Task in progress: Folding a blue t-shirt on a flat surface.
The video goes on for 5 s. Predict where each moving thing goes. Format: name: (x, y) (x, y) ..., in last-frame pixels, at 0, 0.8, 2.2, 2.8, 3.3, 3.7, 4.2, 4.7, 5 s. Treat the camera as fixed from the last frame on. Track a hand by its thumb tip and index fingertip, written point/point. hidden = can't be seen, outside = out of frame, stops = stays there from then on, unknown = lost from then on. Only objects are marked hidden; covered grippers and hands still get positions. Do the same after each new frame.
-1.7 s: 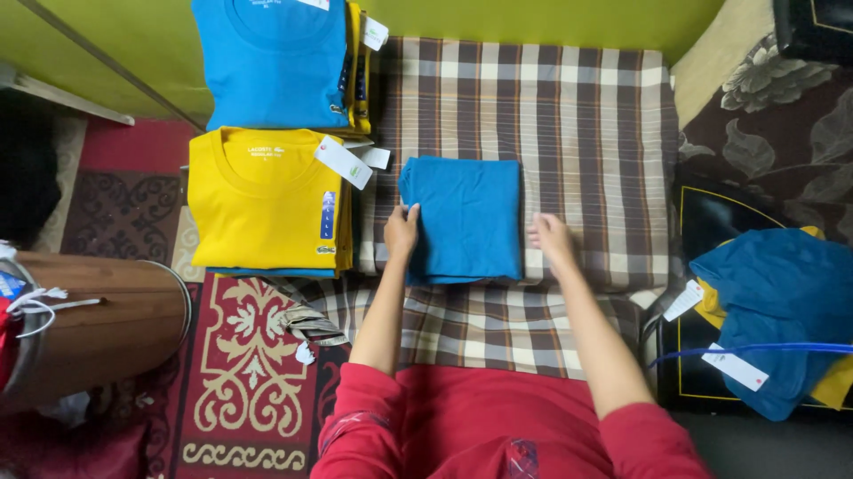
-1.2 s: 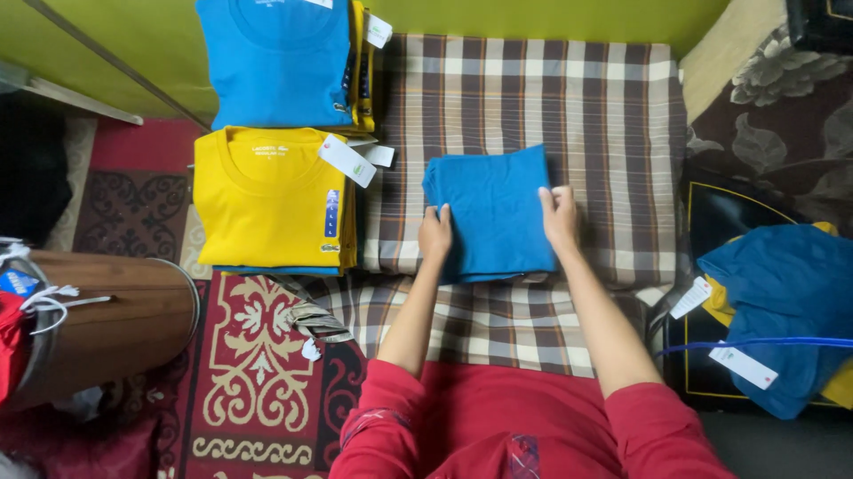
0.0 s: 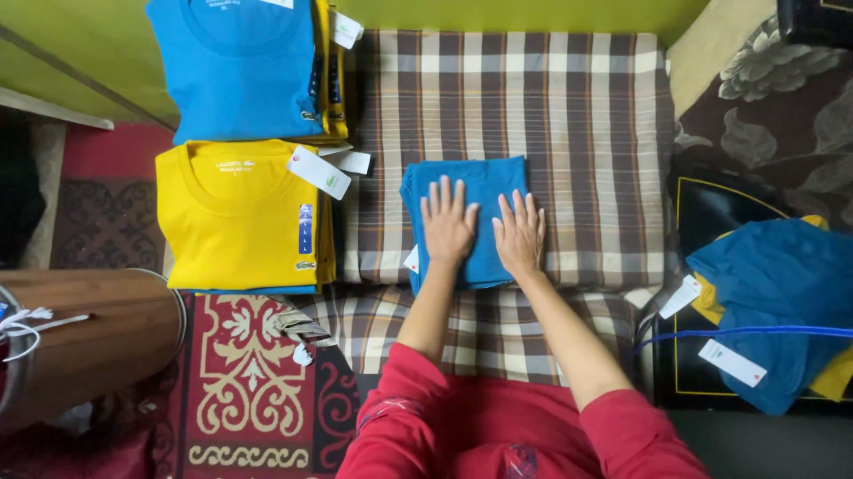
folded teal-blue t-shirt: (469, 224) (469, 224) (469, 224) (469, 224) (469, 224) (469, 224) (469, 224) (478, 189) (494, 117)
left hand: (477, 205)/(460, 182) (453, 177)/(431, 155) (474, 260)/(459, 229) (473, 262)/(456, 230) (483, 231)/(477, 202) (481, 207)/(468, 181) (447, 180)/(409, 165) (448, 157)/(435, 139) (436, 136)/(434, 124)
right hand: (496, 219)/(500, 195) (493, 191)/(505, 168) (492, 224)/(495, 197) (480, 231)/(488, 201) (486, 224)/(488, 198) (486, 221)/(484, 194) (497, 205)/(512, 184) (505, 164)/(537, 155) (560, 138)/(562, 129)

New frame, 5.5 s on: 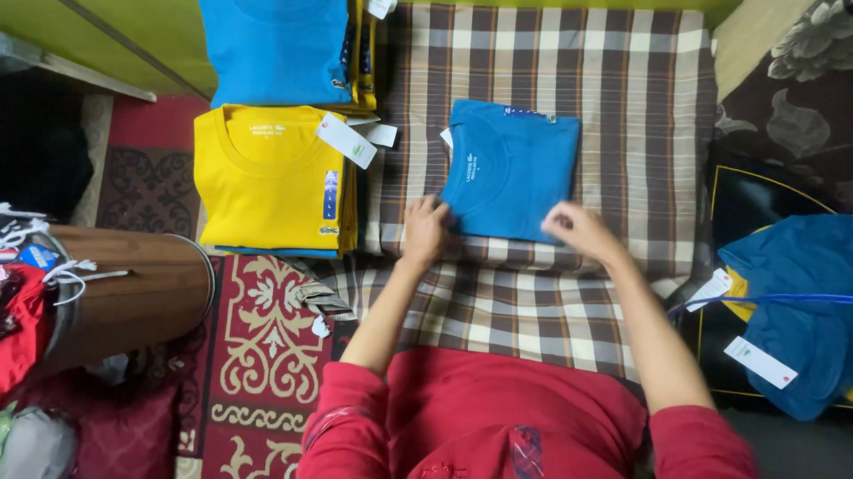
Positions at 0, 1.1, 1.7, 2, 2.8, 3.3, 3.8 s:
left hand: (446, 227)/(449, 214) (462, 212)/(443, 185) (460, 212)/(442, 183) (458, 211)/(442, 182) (461, 214)/(433, 181) (457, 210)/(440, 181) (455, 209)/(440, 182)
right hand: (546, 228)/(546, 224) (476, 145)/(487, 116) (484, 160)/(488, 133) (539, 131)/(565, 113) (444, 212)/(440, 187) (474, 150)/(489, 125) (464, 144)/(470, 121)

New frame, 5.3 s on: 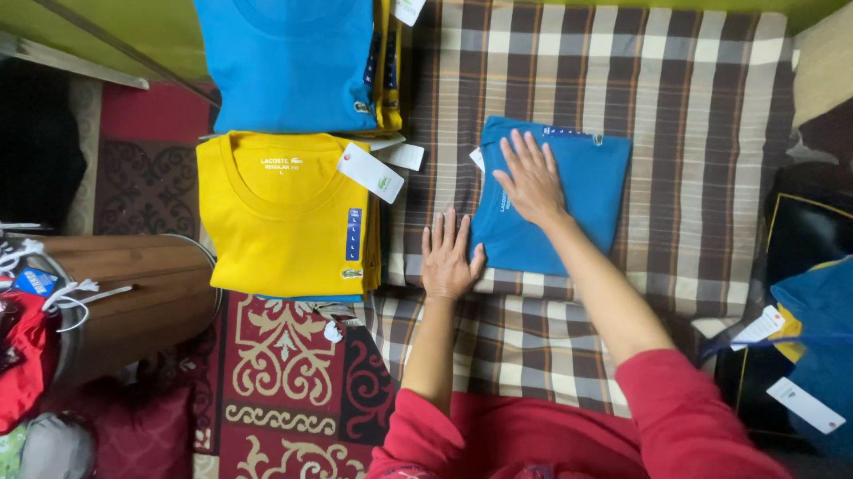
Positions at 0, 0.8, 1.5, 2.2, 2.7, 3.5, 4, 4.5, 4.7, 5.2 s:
right hand: (495, 171)/(504, 140) (524, 225)/(537, 192) (529, 185)/(547, 156) (537, 173)/(549, 140) (577, 188)/(598, 162) (469, 237)/(462, 212) (507, 172)/(526, 141) (470, 171)/(475, 141) (476, 236)/(471, 204) (567, 173)/(593, 144)

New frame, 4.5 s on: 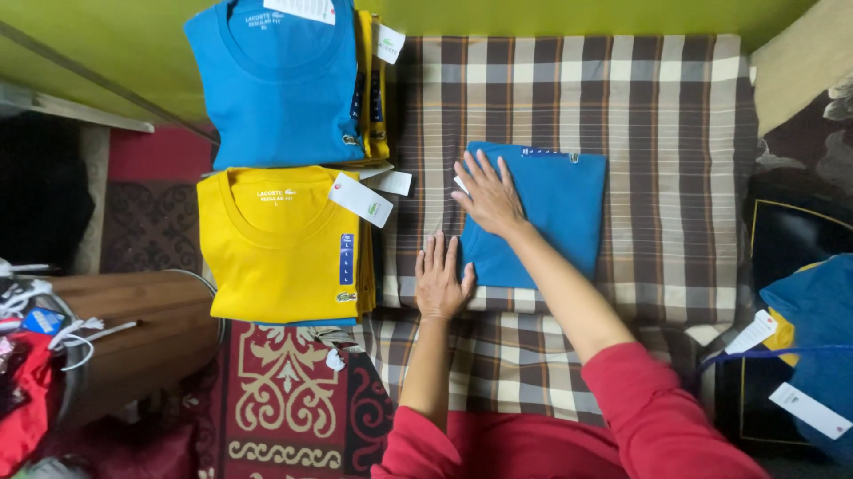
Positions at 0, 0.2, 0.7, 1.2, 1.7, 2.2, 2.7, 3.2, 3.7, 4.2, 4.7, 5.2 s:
folded teal-blue t-shirt: (533, 216) (533, 216) (533, 216) (533, 216) (533, 216) (528, 213) (523, 209) (601, 216) stops
right hand: (455, 193)/(457, 165) (464, 254)/(457, 224) (546, 189)/(568, 161) (571, 162)/(581, 140) (550, 166)/(574, 142) (535, 169)/(554, 151) (521, 169)/(514, 164) (652, 244)/(680, 236) (529, 193)/(549, 160) (487, 237)/(487, 206) (643, 161)/(665, 140) (487, 180)/(485, 161)

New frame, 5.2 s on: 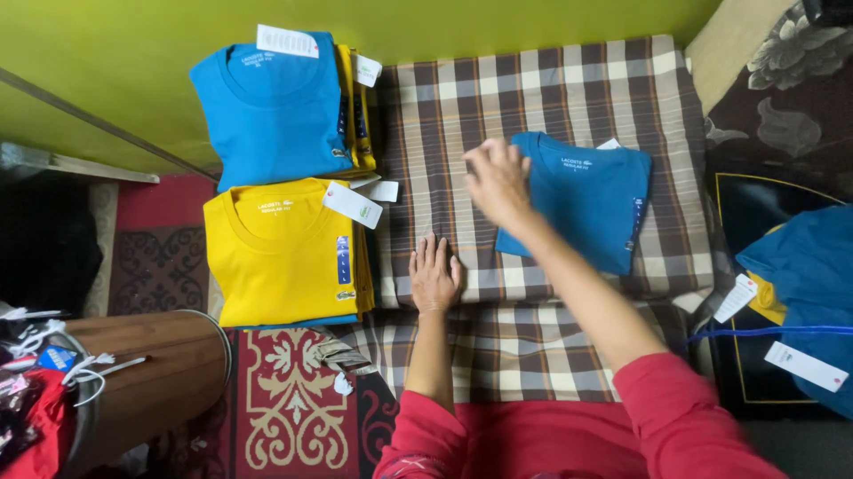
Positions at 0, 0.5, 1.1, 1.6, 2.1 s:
left hand: (453, 258)/(444, 238) (454, 258)/(445, 237) (452, 257)/(444, 237) (451, 260)/(443, 240) (521, 196)/(500, 202)
right hand: (472, 176)/(467, 159) (522, 196)/(527, 168) (488, 199)/(493, 166) (509, 212)/(516, 190) (607, 208)/(648, 193)

